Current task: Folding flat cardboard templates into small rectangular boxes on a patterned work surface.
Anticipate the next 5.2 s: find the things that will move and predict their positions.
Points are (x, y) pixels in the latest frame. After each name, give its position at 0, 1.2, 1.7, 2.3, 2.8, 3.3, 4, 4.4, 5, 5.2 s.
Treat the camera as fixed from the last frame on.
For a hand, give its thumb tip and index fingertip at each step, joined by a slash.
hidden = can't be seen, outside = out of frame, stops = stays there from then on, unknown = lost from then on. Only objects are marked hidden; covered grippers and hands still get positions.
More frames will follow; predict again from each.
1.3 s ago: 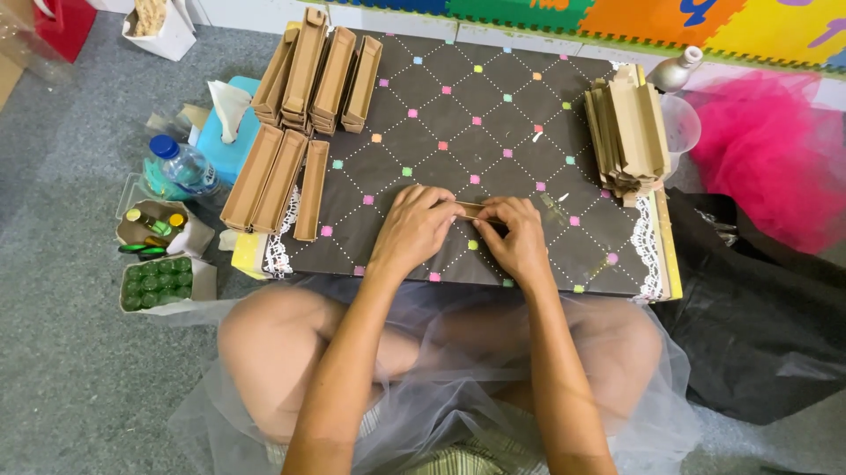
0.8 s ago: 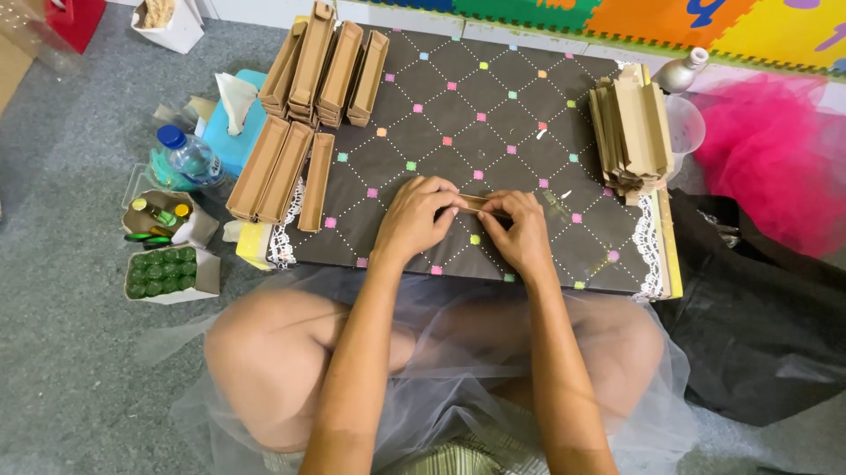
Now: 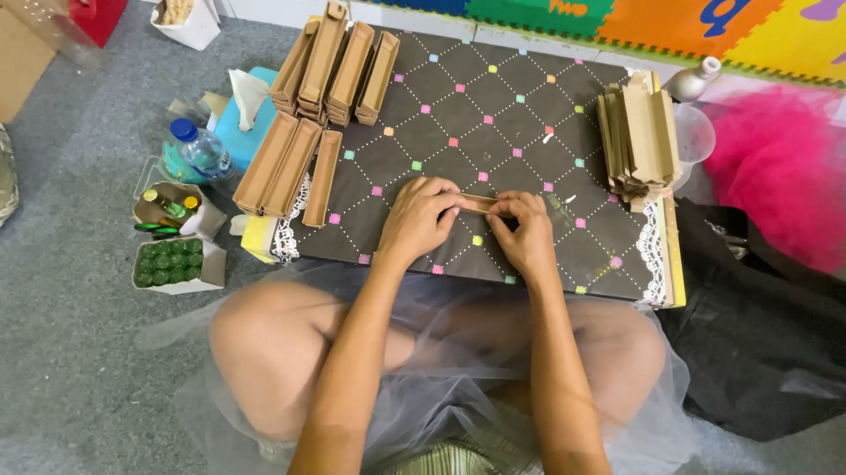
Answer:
narrow brown cardboard box: (476, 205) (469, 202) (455, 197) (457, 201) (458, 185) (477, 179) (487, 197) (487, 208) (479, 205) (466, 202)
left hand: (454, 211)/(460, 208) (452, 208)/(457, 199) (421, 201)/(421, 180) (433, 208)/(436, 198) (467, 216)/(471, 199) (476, 212)/(475, 200) (470, 223)/(472, 215) (472, 220)/(474, 217) (458, 211)/(464, 205) (467, 216)/(474, 211)
right hand: (488, 220)/(492, 216) (488, 221)/(490, 217) (490, 220)/(492, 216) (490, 220)/(491, 218) (485, 225)/(492, 220) (471, 242)/(477, 233) (495, 219)/(499, 200) (484, 222)/(489, 218) stops

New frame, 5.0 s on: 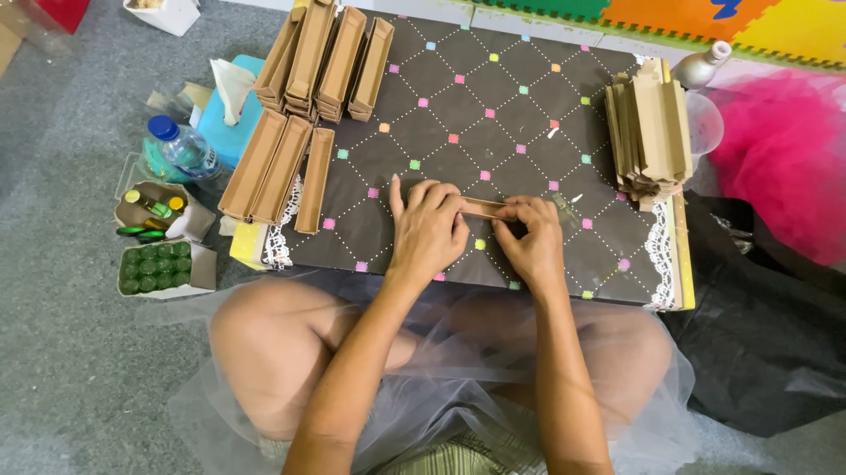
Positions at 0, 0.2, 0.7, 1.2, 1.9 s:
narrow brown cardboard box: (478, 208) (465, 205) (459, 205) (451, 210) (424, 206)
left hand: (457, 215)/(462, 209) (466, 220)/(473, 215) (427, 206)/(442, 186) (405, 213)/(430, 201) (379, 231)/(383, 183)
right hand: (494, 225)/(497, 218) (488, 227)/(494, 220) (489, 228)/(494, 223) (486, 232)/(489, 225) (450, 254)/(448, 247)

